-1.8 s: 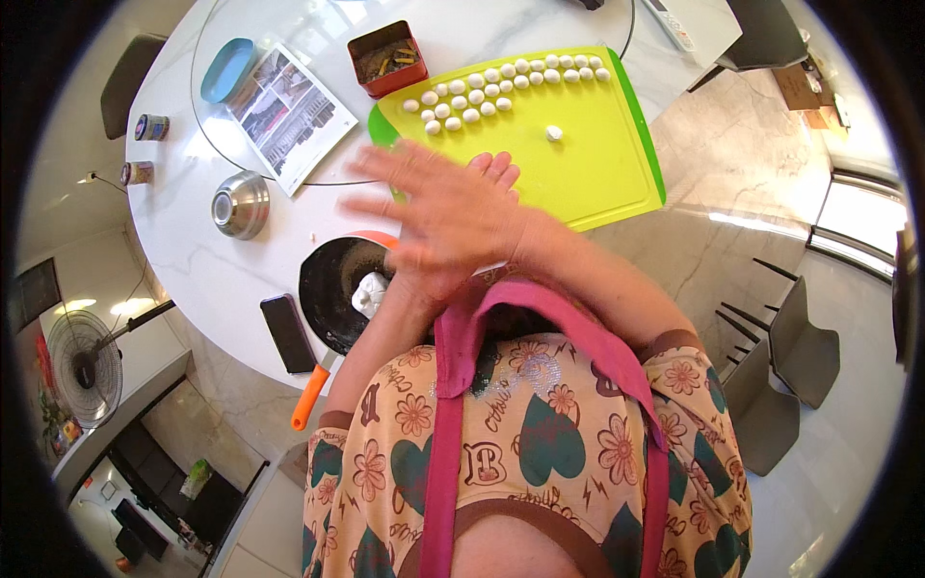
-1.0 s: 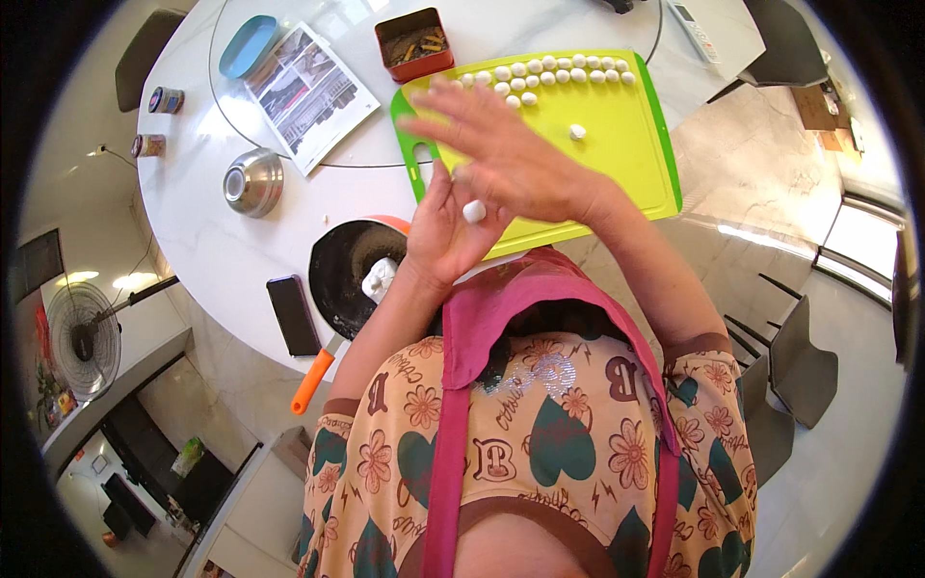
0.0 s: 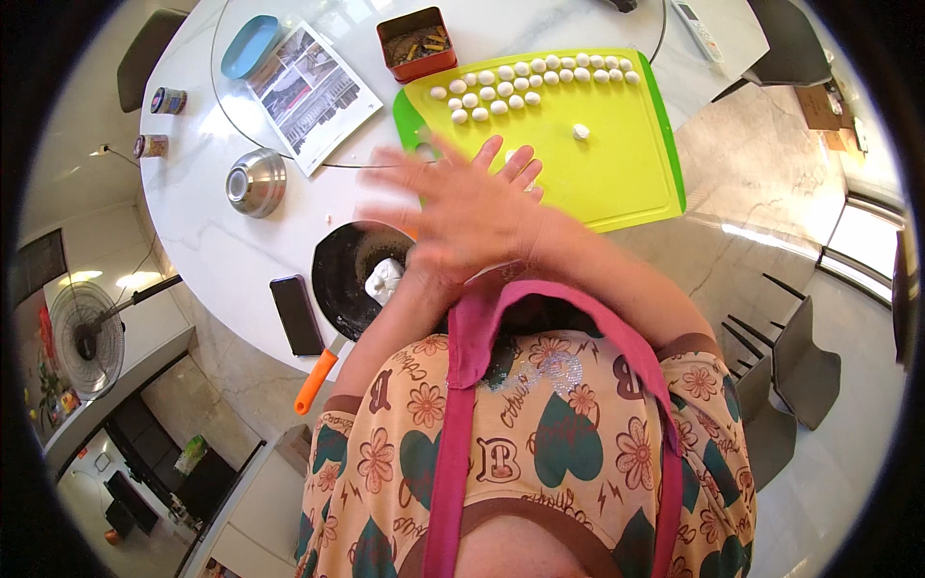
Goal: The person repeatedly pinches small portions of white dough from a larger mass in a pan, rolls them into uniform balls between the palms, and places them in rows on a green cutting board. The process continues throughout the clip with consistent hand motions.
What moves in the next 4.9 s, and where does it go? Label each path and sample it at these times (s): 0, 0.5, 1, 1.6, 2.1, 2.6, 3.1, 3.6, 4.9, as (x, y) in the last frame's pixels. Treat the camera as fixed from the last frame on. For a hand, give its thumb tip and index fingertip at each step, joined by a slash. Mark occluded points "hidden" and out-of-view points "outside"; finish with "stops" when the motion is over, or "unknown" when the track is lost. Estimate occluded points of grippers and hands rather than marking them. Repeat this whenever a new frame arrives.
left hand: (439, 165)/(499, 138) (435, 158)/(497, 132) (439, 145)/(514, 127) (461, 146)/(513, 125) (451, 154)/(517, 136) (479, 166)/(512, 142) (434, 147)/(504, 128) (418, 148)/(491, 124) (443, 154)/(501, 135)
right hand: (408, 266)/(366, 213) (413, 254)/(373, 201) (404, 210)/(365, 167) (440, 158)/(401, 105) (420, 256)/(383, 208) (457, 180)/(426, 118) (409, 252)/(361, 200) (424, 305)/(371, 237) (484, 158)/(464, 120)

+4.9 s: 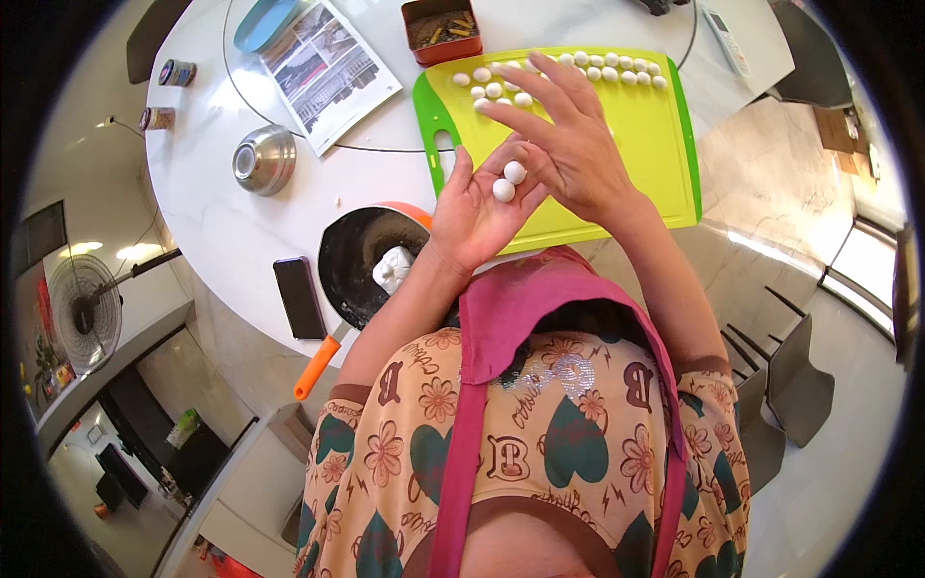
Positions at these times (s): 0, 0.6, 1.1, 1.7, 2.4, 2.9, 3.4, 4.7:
small white dough ball: (515, 172) (582, 96) (574, 93) stops
small white dough ball: (503, 189) (503, 170) (502, 174) (553, 176) (593, 88) stops
left hand: (459, 146)/(521, 130) (446, 149)/(499, 136) (447, 151)/(497, 139) (464, 148)/(510, 144) (511, 167)/(514, 155) (531, 152)/(532, 145) (506, 154)/(541, 149) (453, 132)/(519, 116)
right hand: (505, 154)/(486, 113) (579, 102)/(585, 92) (574, 97)/(576, 89) (529, 165)/(527, 151) (594, 97)/(595, 86) (602, 147)/(604, 131) (494, 195)/(492, 142) (459, 196)/(423, 144)

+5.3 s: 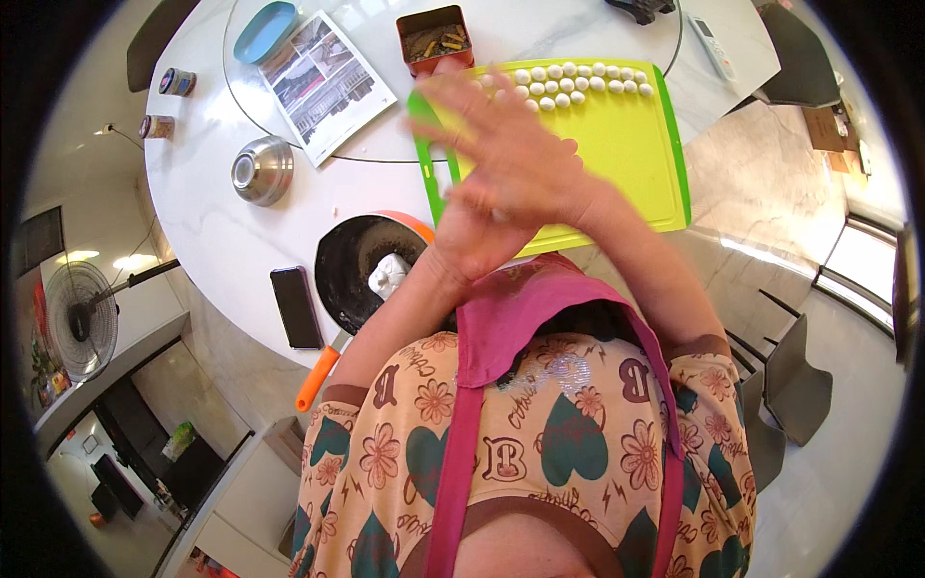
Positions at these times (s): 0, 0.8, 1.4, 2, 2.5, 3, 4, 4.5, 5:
small white dough ball: hidden hidden (498, 212) (498, 217) (497, 221) hidden hidden (491, 213) (497, 192)
left hand: (480, 147)/(537, 136) (431, 142)/(508, 121) (453, 138)/(527, 126) (439, 138)/(517, 120) (470, 147)/(533, 131) (467, 147)/(530, 127) (442, 140)/(519, 127) (463, 148)/(531, 136) (451, 149)/(523, 145)
right hand: (445, 188)/(405, 122) (410, 270)/(364, 206) (441, 168)/(407, 94) (413, 278)/(362, 220) (419, 194)/(384, 136) (443, 252)/(408, 191) (424, 298)/(371, 234) (442, 181)/(416, 127) (518, 200)/(509, 182)

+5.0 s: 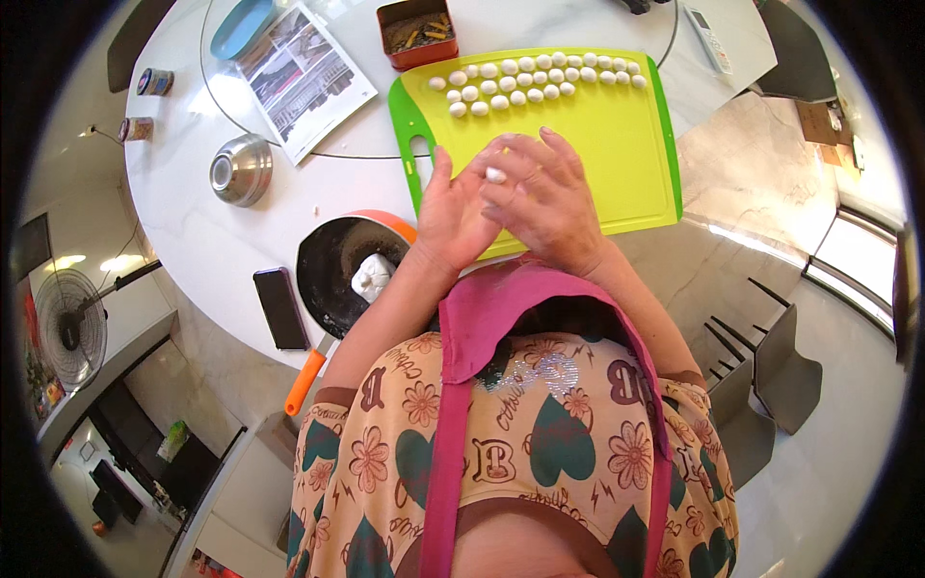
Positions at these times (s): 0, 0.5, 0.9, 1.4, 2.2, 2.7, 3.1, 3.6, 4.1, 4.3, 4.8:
small white dough ball: (496, 175) (589, 91) stops
small white dough ball: (482, 191) (488, 172) (496, 174) (565, 132) (610, 95) stops
small white dough ball: hidden (529, 184) (529, 184) (529, 184) (529, 184) (494, 208) hidden hidden hidden hidden hidden
left hand: (434, 144)/(509, 139) (430, 149)/(491, 141) (432, 150)/(494, 142) (455, 149)/(501, 147) (437, 155)/(463, 148) (462, 162)/(506, 161) (467, 149)/(531, 135) (429, 136)/(512, 116) (448, 138)/(531, 128) (432, 148)/(506, 126) (452, 142)/(519, 127)
right hand: (503, 198)/(495, 180) (586, 97)/(594, 86) (583, 102)/(590, 93) (562, 138)/(568, 129) (545, 174)/(547, 158) (493, 216)/(492, 189) (404, 246)/(379, 168) (433, 243)/(404, 179) (408, 239)/(384, 169) (413, 280)/(383, 201) (424, 207)/(399, 137)

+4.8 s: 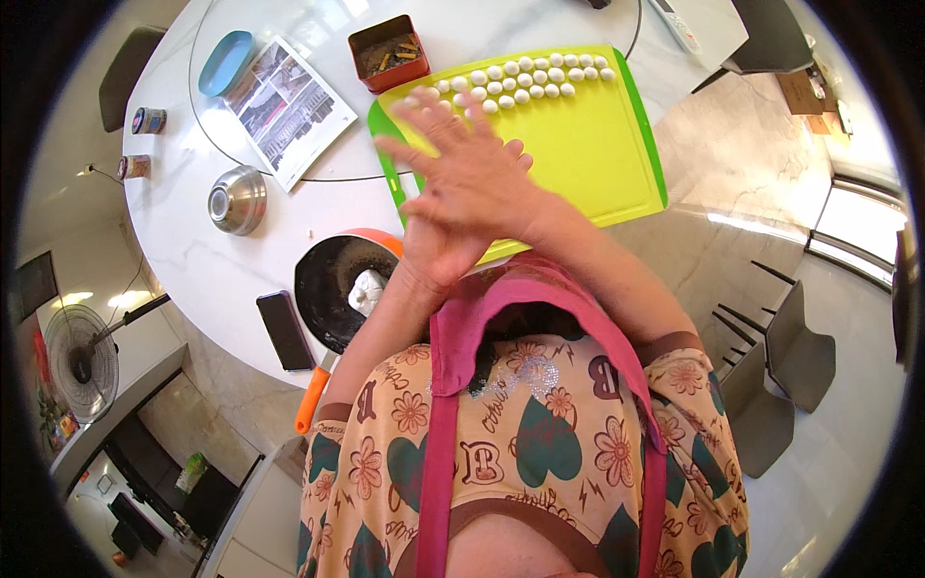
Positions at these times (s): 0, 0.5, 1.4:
right hand: (404, 215)/(374, 152) (384, 280)/(343, 216) (412, 171)/(388, 95)

